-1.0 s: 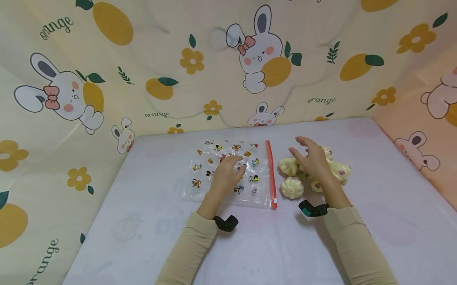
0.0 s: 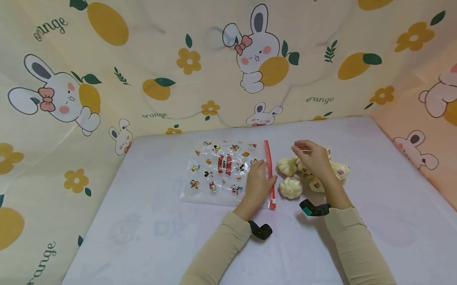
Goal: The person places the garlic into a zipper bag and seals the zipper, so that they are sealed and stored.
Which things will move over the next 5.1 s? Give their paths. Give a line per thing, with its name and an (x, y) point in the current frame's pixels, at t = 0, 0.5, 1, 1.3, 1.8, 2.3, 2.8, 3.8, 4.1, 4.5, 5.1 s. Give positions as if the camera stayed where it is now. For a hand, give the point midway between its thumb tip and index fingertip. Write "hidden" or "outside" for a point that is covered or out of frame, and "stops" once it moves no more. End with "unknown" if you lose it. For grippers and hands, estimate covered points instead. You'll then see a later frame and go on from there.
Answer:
clear printed zipper bag with red zip: (228, 173) (229, 172) (227, 171) (225, 170) (224, 168) (223, 167) (222, 166) (223, 165) (225, 164) (229, 163) (232, 161)
left hand: (276, 168) (274, 167) (270, 165) (267, 163) (263, 158) (258, 153) (254, 151) (251, 154) (247, 149) (238, 142) (224, 140)
right hand: (298, 145) (298, 145) (294, 146) (287, 149) (281, 149) (275, 158) (272, 162) (270, 162) (272, 162) (275, 161) (279, 156)

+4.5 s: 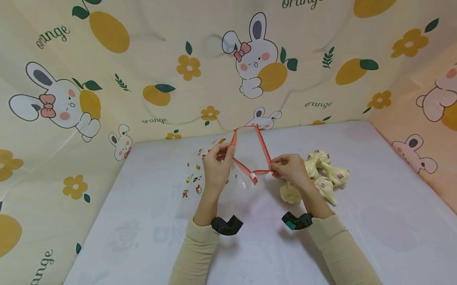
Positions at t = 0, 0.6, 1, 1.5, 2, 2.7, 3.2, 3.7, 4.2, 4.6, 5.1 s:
white garlic bulb: (290, 193) (290, 193) (290, 193) (290, 193) (290, 193) (290, 193) (289, 193) (282, 193) (281, 194) (278, 191) (277, 185)
left hand: (237, 146) (224, 144) (227, 143) (227, 143) (224, 143) stops
right hand: (275, 165) (279, 160) (277, 157) (279, 158) (290, 166) (296, 182) (291, 190) (286, 192) (284, 192) (282, 189) (281, 183)

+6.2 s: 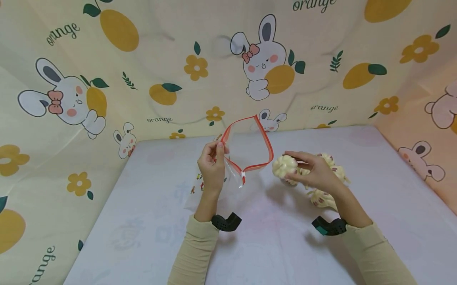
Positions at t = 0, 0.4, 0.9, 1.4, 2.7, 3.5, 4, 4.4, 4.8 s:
white garlic bulb: (285, 167) (287, 161) (287, 156) (284, 152) (275, 147) (268, 148) (264, 149) (262, 149) hidden
right hand: (289, 165) (292, 159) (293, 154) (290, 150) (282, 145) (274, 145) (270, 147) (268, 147) (268, 149)

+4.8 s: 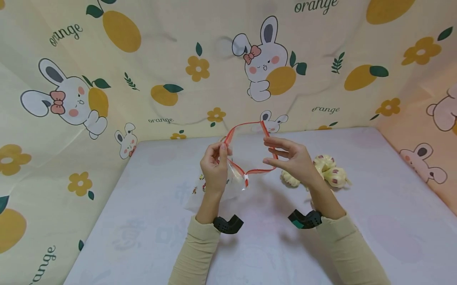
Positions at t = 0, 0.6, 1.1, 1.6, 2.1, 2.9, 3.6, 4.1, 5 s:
right hand: (269, 150) (278, 155) (290, 158) (298, 159) (301, 159) (302, 165) (302, 169) (297, 170) (299, 163)

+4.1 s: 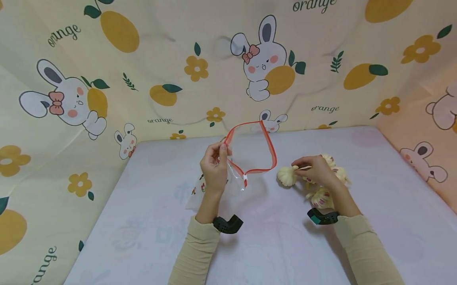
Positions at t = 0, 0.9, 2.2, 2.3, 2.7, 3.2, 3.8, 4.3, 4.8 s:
white garlic bulb: (287, 177) (287, 170) (288, 151) (288, 151) (288, 150) (285, 150) (273, 155) (268, 158) hidden
right hand: (297, 169) (298, 163) (304, 147) (304, 146) (305, 145) (302, 146) (292, 150) (286, 153) (285, 155)

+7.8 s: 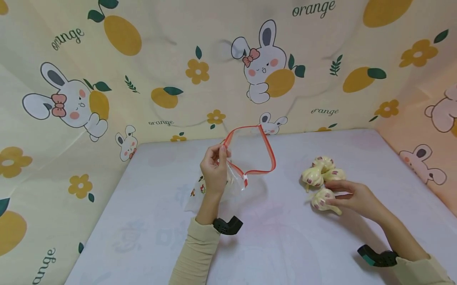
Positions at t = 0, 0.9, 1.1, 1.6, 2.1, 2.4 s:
white garlic bulb with purple marks: (323, 199) (324, 199) (325, 198) (320, 192) (314, 184) (312, 181)
right hand: (330, 193) (328, 197) (328, 195) (326, 190) (321, 183) (317, 179)

